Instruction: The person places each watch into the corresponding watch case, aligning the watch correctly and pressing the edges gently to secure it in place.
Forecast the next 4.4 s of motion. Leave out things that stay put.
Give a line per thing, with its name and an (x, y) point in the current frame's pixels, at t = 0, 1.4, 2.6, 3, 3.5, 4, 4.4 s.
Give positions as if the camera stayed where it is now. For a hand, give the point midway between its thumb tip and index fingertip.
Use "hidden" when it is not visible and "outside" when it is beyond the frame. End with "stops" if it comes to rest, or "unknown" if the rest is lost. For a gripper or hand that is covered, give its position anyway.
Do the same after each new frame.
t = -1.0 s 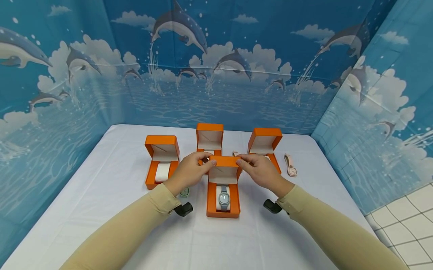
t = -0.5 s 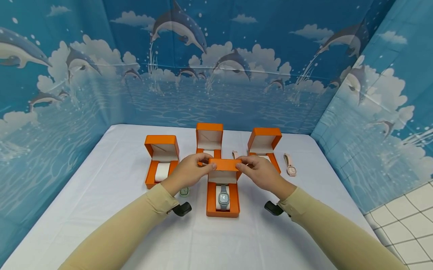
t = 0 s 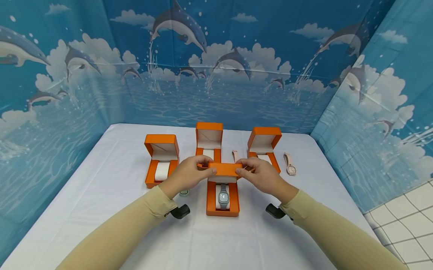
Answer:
left hand: (223, 167) (223, 174) (222, 187) (223, 189) (223, 193) (214, 182) (193, 168)
right hand: (241, 168) (242, 179) (242, 186) (243, 191) (243, 196) (243, 196) (236, 186)

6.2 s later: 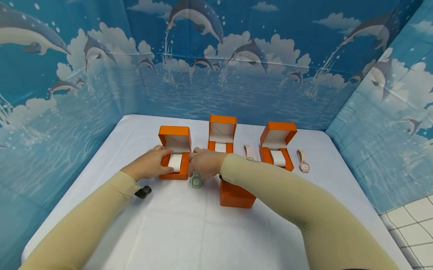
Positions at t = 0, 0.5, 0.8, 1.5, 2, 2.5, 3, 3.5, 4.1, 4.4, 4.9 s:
mint green wristwatch: (196, 181) (196, 181) (196, 181) (196, 181) (196, 181) (196, 181) (198, 180) (198, 174) (202, 171) (204, 171) (206, 169)
right hand: (201, 177) (202, 180) (203, 181) (201, 180) (201, 180) (203, 178) (203, 178) (205, 175) (207, 171) (209, 170) (210, 168)

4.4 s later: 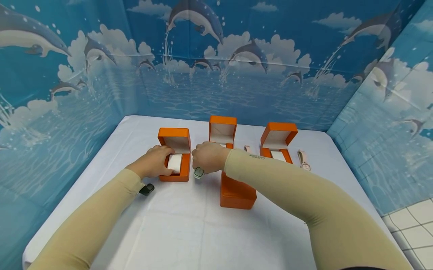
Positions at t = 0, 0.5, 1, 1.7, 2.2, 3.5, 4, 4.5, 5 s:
mint green wristwatch: (198, 173) (200, 169) (203, 165) (207, 165) (209, 164) (214, 166) (213, 158) (218, 154) (220, 154)
white watch cushion: (175, 164) (173, 161) (183, 157) (198, 157) (201, 160) (207, 164) (207, 154) (210, 152) (212, 153)
left hand: (182, 163) (180, 160) (191, 158) (205, 158) (208, 160) (216, 164) (215, 156) (218, 155) (219, 155)
right hand: (209, 171) (210, 169) (211, 166) (216, 166) (218, 167) (222, 168) (222, 163) (224, 158) (226, 156)

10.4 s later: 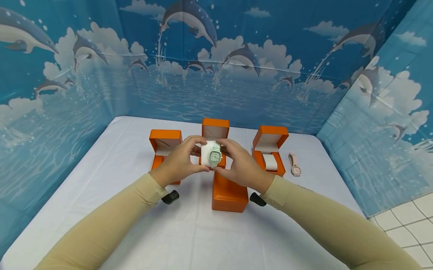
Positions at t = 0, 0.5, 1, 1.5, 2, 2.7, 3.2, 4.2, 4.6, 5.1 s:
right hand: (221, 155) (221, 155) (222, 154) (223, 152) (224, 148) (225, 147) (225, 147) (231, 146) (226, 153) (226, 152)

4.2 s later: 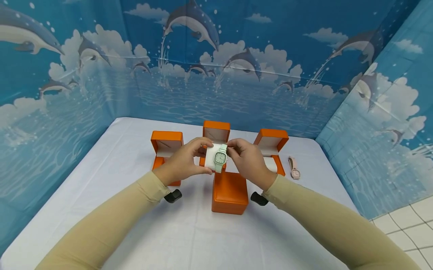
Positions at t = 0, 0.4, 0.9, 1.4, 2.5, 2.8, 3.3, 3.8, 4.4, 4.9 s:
right hand: (232, 148) (227, 155) (227, 154) (224, 151) (222, 154) stops

